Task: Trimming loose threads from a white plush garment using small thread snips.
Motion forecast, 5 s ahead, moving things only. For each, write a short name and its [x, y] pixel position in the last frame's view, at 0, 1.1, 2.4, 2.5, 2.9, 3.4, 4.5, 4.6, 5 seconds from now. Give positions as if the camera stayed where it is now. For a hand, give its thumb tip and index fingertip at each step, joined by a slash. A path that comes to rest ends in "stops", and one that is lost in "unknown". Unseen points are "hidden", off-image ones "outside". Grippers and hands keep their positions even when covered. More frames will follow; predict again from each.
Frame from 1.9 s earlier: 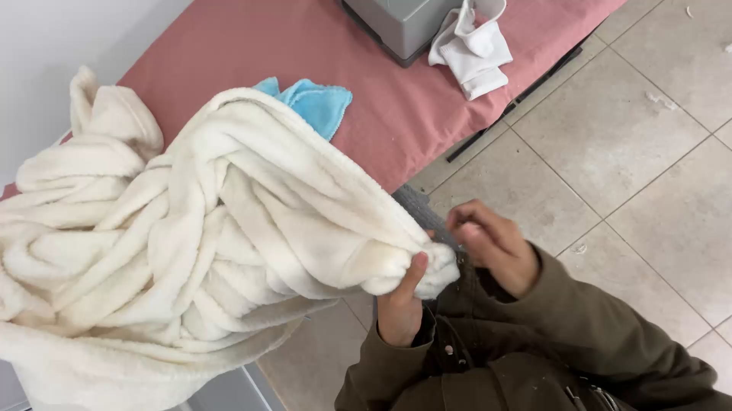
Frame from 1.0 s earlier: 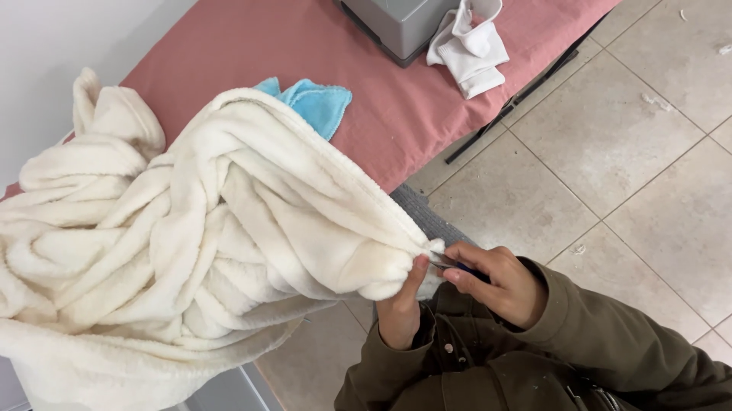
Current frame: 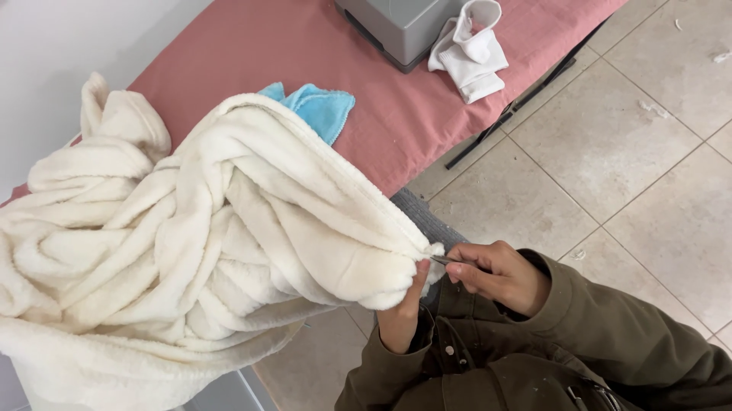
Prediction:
blue thread snips: [452, 263] [465, 241] [466, 276] [467, 275] [455, 267] [456, 271] [487, 237] [473, 243] [470, 254]
left hand: [427, 266]/[422, 250] [416, 263]/[415, 237] [434, 273]/[431, 259] [436, 277]/[432, 263] [436, 277]/[434, 263] [436, 277]/[433, 261] [383, 288]/[399, 247] [424, 268]/[408, 253] [425, 266]/[421, 242]
right hand: [453, 266]/[458, 283] [444, 245]/[445, 244] [455, 287]/[451, 272] [454, 283]/[453, 273] [457, 272]/[456, 286] [457, 275]/[450, 286] [460, 243]/[465, 235] [452, 251]/[456, 239] [449, 259]/[451, 242]

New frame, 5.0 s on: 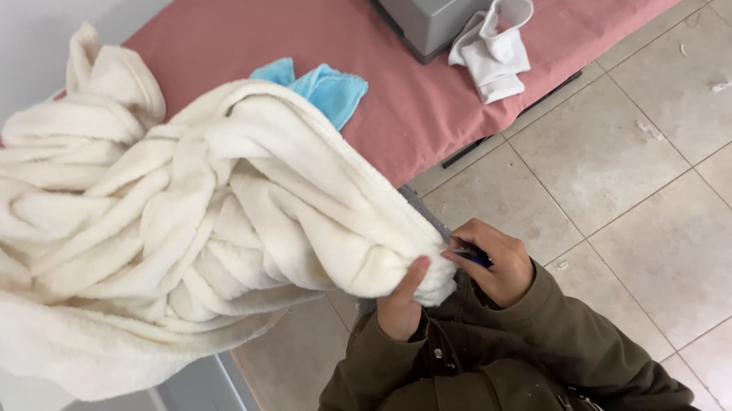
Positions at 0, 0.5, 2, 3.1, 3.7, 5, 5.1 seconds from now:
blue thread snips: [471, 255] [480, 252] [466, 272] [464, 262] [471, 255] [472, 274] [472, 274]
left hand: [423, 262]/[421, 237] [438, 270]/[441, 265] [442, 272]/[444, 249] [434, 272]/[434, 250] [432, 267]/[433, 251] [442, 280]/[444, 262] [440, 280]/[443, 261]
right hand: [449, 257]/[454, 240] [462, 255]/[461, 241] [460, 277]/[457, 283] [445, 270]/[447, 253] [451, 257]/[450, 251] [461, 278]/[456, 277] [462, 277]/[457, 275]

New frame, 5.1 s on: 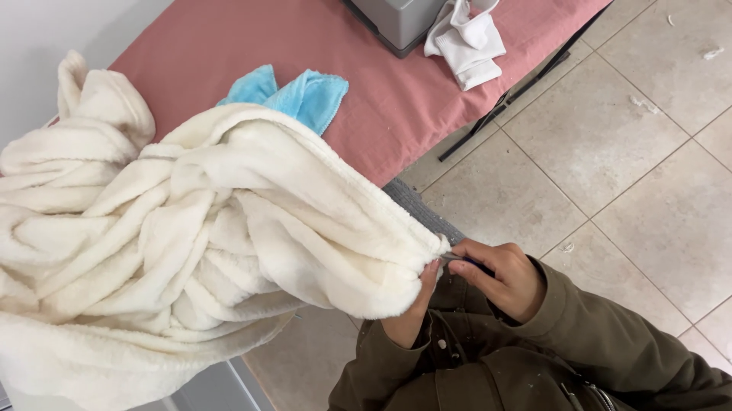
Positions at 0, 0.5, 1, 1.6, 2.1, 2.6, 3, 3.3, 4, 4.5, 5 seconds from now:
blue thread snips: [465, 261] [464, 263] [469, 257] [454, 237] [465, 238] [465, 238] [459, 265] stops
left hand: [435, 270]/[435, 251] [434, 267]/[436, 252] [432, 270]/[435, 253] [425, 260]/[421, 239] [418, 251]/[416, 227] [423, 255]/[420, 238] [427, 256]/[424, 240] [428, 260]/[430, 248] [434, 266]/[433, 244] [432, 265]/[430, 242] [436, 268]/[438, 238]
right hand: [456, 264]/[451, 264] [454, 268]/[455, 257] [462, 264]/[456, 263] [438, 238]/[440, 230] [444, 238]/[447, 229] [441, 241]/[445, 230] [454, 280]/[453, 254] [450, 273]/[452, 257] stops

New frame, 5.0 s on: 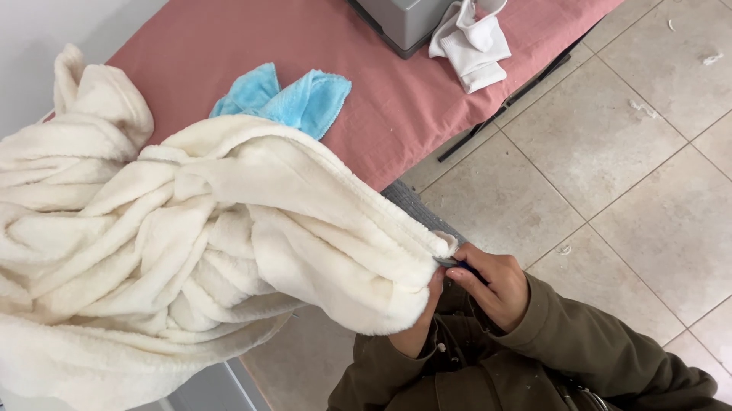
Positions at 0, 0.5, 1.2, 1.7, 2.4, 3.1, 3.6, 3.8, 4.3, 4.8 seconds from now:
blue thread snips: [460, 266] [486, 269] [472, 232] [467, 252] [472, 281] [464, 276] [462, 276] [464, 276] [461, 270] [466, 261]
left hand: [439, 272]/[441, 242] [431, 272]/[430, 254] [422, 267]/[416, 242] [426, 264]/[425, 249] [432, 271]/[435, 255] [434, 276]/[434, 257] [433, 281]/[438, 263] [434, 278]/[436, 258] stops
right hand: [452, 272]/[451, 263] [454, 286]/[465, 258] [450, 239]/[452, 243] [442, 258]/[451, 258] [458, 297]/[458, 269] [451, 285]/[453, 267] [451, 287]/[454, 270] [451, 286]/[454, 272] [457, 276]/[450, 276] [447, 273]/[451, 246]

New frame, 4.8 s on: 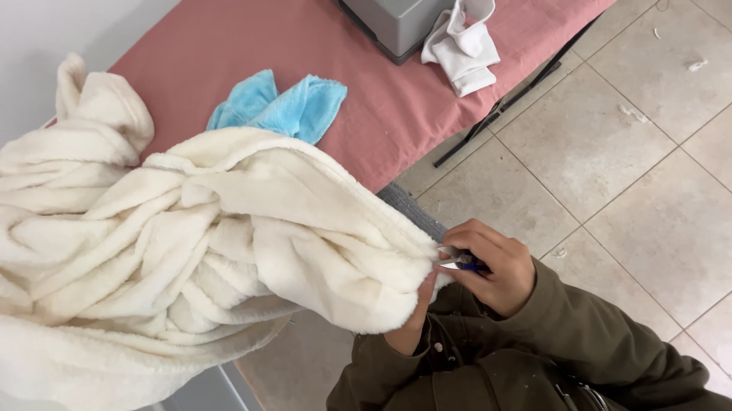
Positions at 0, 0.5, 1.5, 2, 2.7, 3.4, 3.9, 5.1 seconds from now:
blue thread snips: [461, 260] [479, 242] [468, 252] [467, 255] [473, 260] [464, 238] [483, 233] [480, 251]
left hand: [430, 274]/[433, 252] [419, 270]/[418, 251] [420, 259]/[417, 238] [425, 266]/[427, 251] [407, 269]/[414, 245] [393, 272]/[384, 271] [270, 306]/[265, 297] [431, 255]/[431, 239]
right hand: [442, 273]/[446, 245] [453, 244]/[455, 242] [442, 257]/[444, 241] [444, 257]/[446, 245] [456, 260]/[453, 245] [446, 237]/[449, 224] [460, 230]/[466, 217] [458, 252]/[462, 238]

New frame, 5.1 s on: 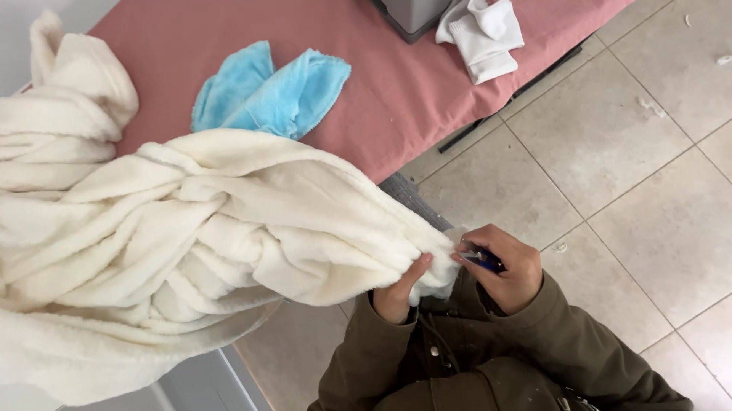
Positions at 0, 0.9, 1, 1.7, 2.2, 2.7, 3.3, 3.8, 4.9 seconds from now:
white plush garment: [209, 244] [205, 247] [204, 248] [210, 259] [214, 262] [221, 266] stops
blue thread snips: [482, 258] [472, 278] [473, 276] [470, 277] [473, 277] [475, 276] [479, 284] [486, 271] [487, 264]
left hand: [430, 260]/[431, 242] [437, 274]/[440, 260] [436, 275]/[439, 261] [441, 280]/[446, 259] [446, 282]/[448, 260] [452, 286]/[456, 261] [442, 285]/[449, 266] [445, 286]/[449, 267] [438, 278]/[437, 261]
right hand: [458, 258]/[463, 243] [462, 291]/[466, 266] [462, 288]/[468, 265] [461, 284]/[465, 269] [462, 286]/[467, 272] [464, 281]/[464, 277] [466, 299]/[468, 277] [465, 270]/[466, 258] [464, 263]/[465, 255]

